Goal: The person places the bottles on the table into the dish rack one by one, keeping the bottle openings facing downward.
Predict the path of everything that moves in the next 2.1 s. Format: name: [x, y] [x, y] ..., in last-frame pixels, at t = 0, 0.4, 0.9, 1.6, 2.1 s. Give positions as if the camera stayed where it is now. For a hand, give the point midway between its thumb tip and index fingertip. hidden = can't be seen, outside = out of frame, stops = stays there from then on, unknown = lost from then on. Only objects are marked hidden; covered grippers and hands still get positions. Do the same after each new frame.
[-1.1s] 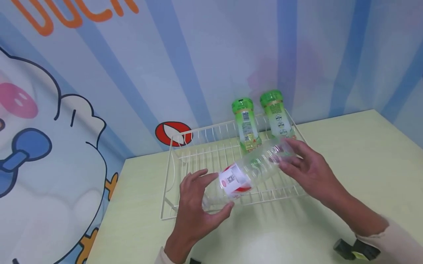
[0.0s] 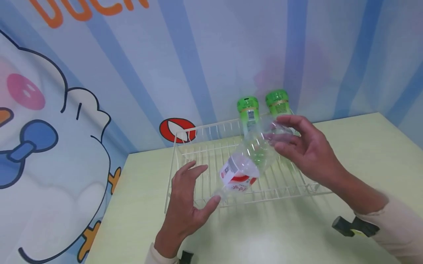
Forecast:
clear plastic bottle with red and white label: [251, 158] [255, 143] [248, 137] [244, 132] [233, 130]
left hand: [212, 177] [194, 175] [187, 178] [184, 182] [184, 182]
right hand: [270, 133] [271, 120] [263, 116] [249, 107] [233, 105]

